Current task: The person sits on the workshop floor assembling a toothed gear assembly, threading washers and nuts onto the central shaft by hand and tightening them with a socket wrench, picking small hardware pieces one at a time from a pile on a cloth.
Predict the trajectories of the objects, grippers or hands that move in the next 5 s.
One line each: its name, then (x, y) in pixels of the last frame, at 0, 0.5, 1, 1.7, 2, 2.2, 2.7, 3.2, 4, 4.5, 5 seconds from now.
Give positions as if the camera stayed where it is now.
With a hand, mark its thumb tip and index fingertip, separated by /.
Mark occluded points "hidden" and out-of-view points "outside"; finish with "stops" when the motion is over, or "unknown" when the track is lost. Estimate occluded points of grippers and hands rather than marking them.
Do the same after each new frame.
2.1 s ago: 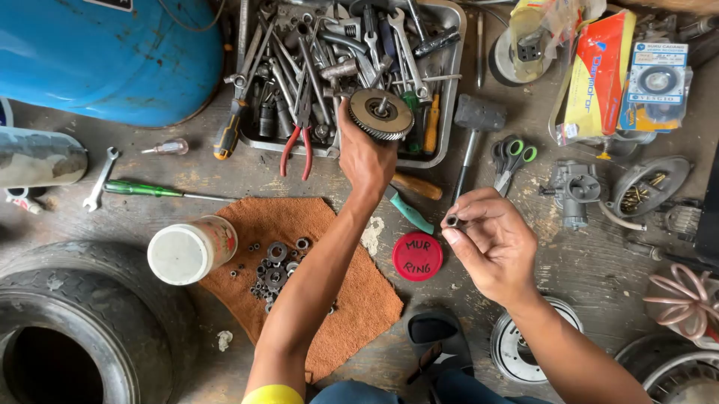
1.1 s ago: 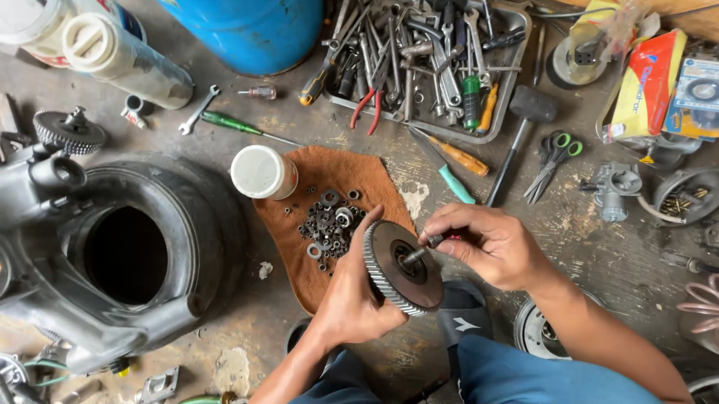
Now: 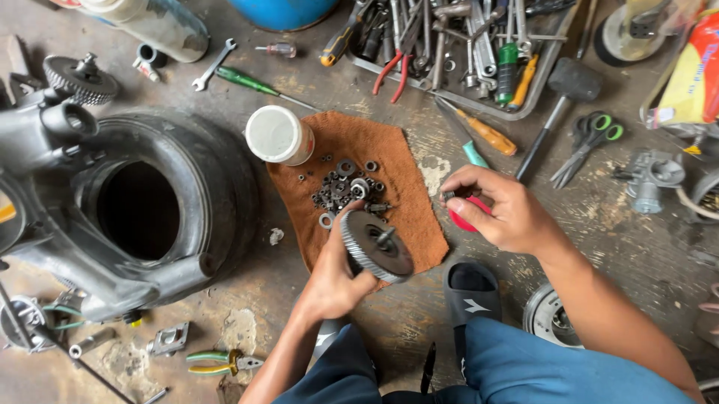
toothed gear assembly with central shaft: (376, 246) (301, 245) (298, 246) (290, 258) (295, 261) (309, 268) (327, 275) (330, 277) (339, 287) stops
small steel nut: (446, 196) (406, 231) (388, 246) (388, 246) (388, 246) (388, 246) (388, 246) (388, 246) hidden hidden hidden
small steel hex nut: hidden hidden hidden hidden (369, 224) (353, 234) (335, 257) (339, 264) (343, 280) stops
left hand: (380, 271)/(361, 199) (309, 263)/(284, 223) (320, 261)/(279, 225) (311, 272)/(271, 240) (316, 275)/(275, 240) (329, 287)/(289, 238) (344, 296)/(310, 238) (349, 301)/(315, 234) (358, 319)/(322, 240) (360, 315)/(325, 239) (362, 318)/(352, 265)
right hand: (452, 204)/(445, 192) (408, 236)/(409, 232) (387, 224)/(383, 220) (377, 222)/(377, 217) (367, 225)/(369, 218) (364, 244)/(356, 232) (346, 259)/(329, 254) (345, 269)/(335, 257) (350, 295)/(337, 276) (349, 292)/(340, 274) (351, 298)/(335, 274)

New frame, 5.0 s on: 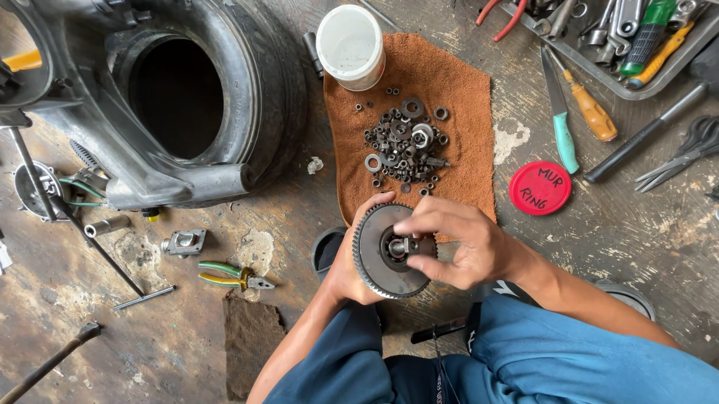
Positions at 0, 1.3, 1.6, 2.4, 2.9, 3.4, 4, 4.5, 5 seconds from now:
toothed gear assembly with central shaft: (394, 249) (399, 238) (400, 240) (403, 242) (407, 244) (406, 241) (402, 242) (409, 251) (410, 263)
small steel hex nut: (410, 245) (430, 212) (431, 211) (417, 218) (420, 224) (418, 221) (416, 222) (420, 234) (427, 258)
left hand: (410, 288)/(410, 228) (406, 275)/(397, 201) (405, 277)/(398, 200) (406, 280)/(404, 210) (403, 281)/(407, 218) (406, 275)/(409, 218) (407, 266)/(420, 236) (410, 292)/(413, 209) (426, 284)/(420, 201)
right hand: (410, 267)/(400, 237) (435, 226)/(443, 213) (433, 226)/(446, 213) (423, 232)/(418, 211) (436, 223)/(419, 217) (422, 226)/(413, 216) (426, 223)/(408, 218) (432, 238)/(414, 230) (433, 269)/(423, 252)

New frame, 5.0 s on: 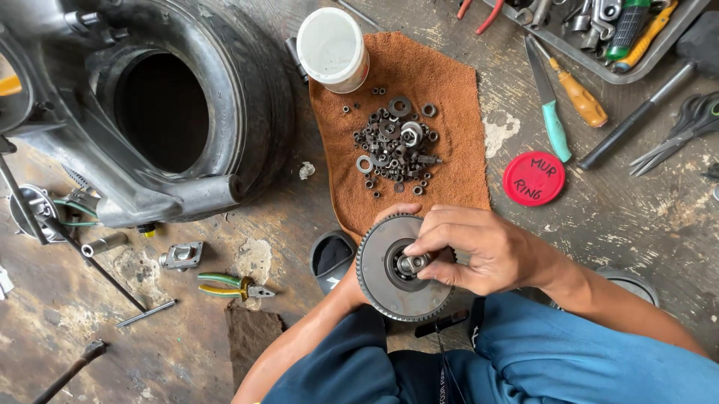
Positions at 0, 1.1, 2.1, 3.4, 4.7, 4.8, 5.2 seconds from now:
toothed gear assembly with central shaft: (404, 266) (407, 261) (404, 255) (401, 255) (414, 234) stops
small steel hex nut: (417, 263) (421, 262) (419, 257) (418, 258) (433, 230) stops
left hand: (421, 286)/(411, 203) (427, 252)/(426, 211) (428, 262)/(423, 215) (413, 241)/(414, 218) (416, 257)/(406, 187) stops
right hand: (423, 273)/(413, 257) (429, 275)/(414, 259) (424, 269)/(408, 252) (412, 275)/(411, 253) (437, 239)/(439, 229) (434, 233)/(447, 233) (438, 246)/(440, 231)

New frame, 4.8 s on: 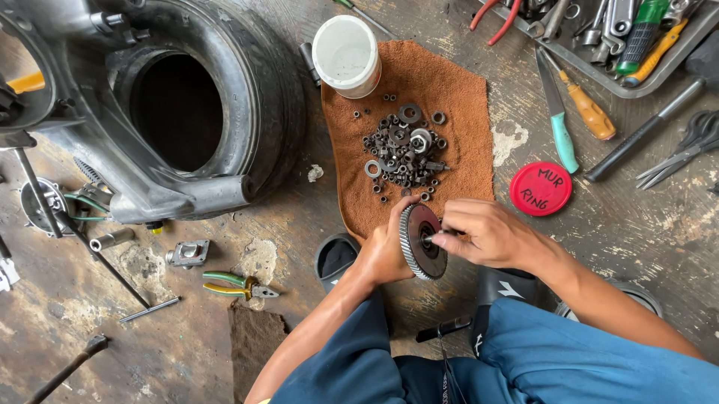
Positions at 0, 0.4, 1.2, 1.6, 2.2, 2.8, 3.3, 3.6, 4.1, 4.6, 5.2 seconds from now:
toothed gear assembly with central shaft: (421, 240) (421, 240) (419, 240) (418, 250) (420, 256) (418, 256) (422, 251) (423, 228) (422, 225) (426, 220) (435, 175)
small steel hex nut: (440, 237) (441, 237) (439, 237) (434, 248) (442, 257) (442, 256) (437, 247) (438, 215) (438, 213) (443, 211) (470, 186)
left hand: (419, 261)/(413, 193) (418, 259)/(413, 194) (421, 263)/(410, 192) (432, 267)/(417, 203) (441, 254)/(439, 217) (435, 256)/(427, 216) (441, 264)/(422, 197) (447, 235)/(433, 232) (446, 243)/(403, 185) (439, 249)/(409, 175) (376, 154)/(421, 146)
right hand: (440, 238)/(453, 238) (444, 251)/(446, 236) (442, 246)/(436, 230) (436, 266)/(430, 242) (436, 263)/(436, 252) (435, 264)/(442, 253) (440, 267)/(426, 232) (448, 215)/(427, 209) (444, 217)/(432, 211) (442, 214)/(442, 213) (465, 193)/(462, 179)

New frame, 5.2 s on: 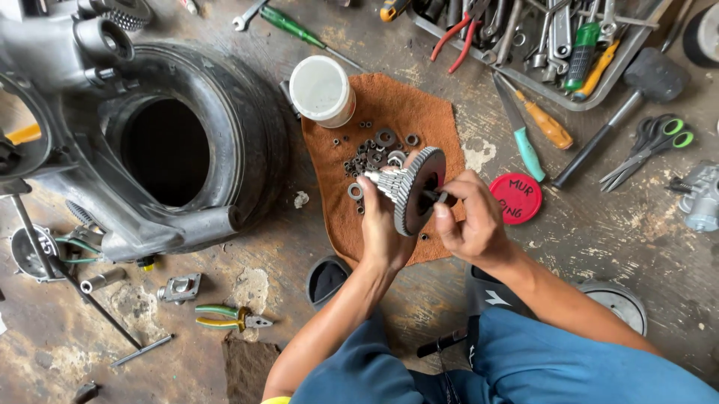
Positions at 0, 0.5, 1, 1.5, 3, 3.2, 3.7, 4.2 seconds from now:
toothed gear assembly with central shaft: (413, 191) (394, 184) (390, 192) (389, 195) (344, 222) (348, 224) (338, 240) (322, 243)
small steel hex nut: (445, 199) (422, 196) (416, 202) (414, 205) hidden (368, 231) (351, 254) (341, 242)
left hand: (356, 174)/(398, 165) (336, 156)/(362, 150) (337, 167)/(360, 163) (335, 171)/(359, 168) (279, 223)/(299, 217) (284, 224)/(305, 217) (281, 247)/(298, 238) (269, 251)/(286, 242)
right hand: (440, 205)/(437, 193) (420, 204)/(422, 196) (407, 211)/(418, 209) (413, 212)/(415, 212) (372, 224)/(376, 230) (368, 240)/(371, 240) (357, 257)/(346, 254) (347, 251)/(339, 241)

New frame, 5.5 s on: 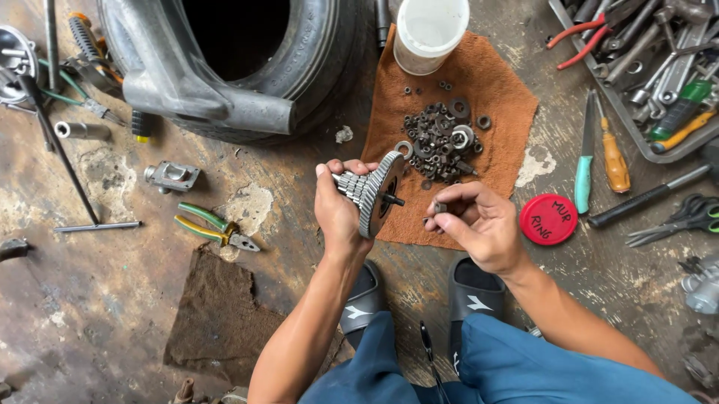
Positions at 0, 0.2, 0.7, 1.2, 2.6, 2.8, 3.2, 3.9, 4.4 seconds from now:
toothed gear assembly with central shaft: (376, 194) (381, 203) (390, 215) (363, 189) (350, 185) (354, 185) stops
small dark steel nut: (440, 208) (448, 221) (458, 229) (431, 211) (416, 217) stops
left hand: (316, 166)/(336, 168) (317, 177)/(339, 179) (323, 184)/(344, 187) (299, 166)/(321, 165) (301, 172)/(313, 170) (304, 170)/(318, 170) (309, 170)/(321, 171) stops
right hand: (439, 219)/(441, 200) (447, 231)/(452, 214) (455, 240)/(462, 224) (431, 216)/(426, 204) (441, 164)/(451, 161) (450, 160)/(459, 159) (454, 172)/(458, 169) (455, 183)/(461, 183) (458, 180)/(465, 171)

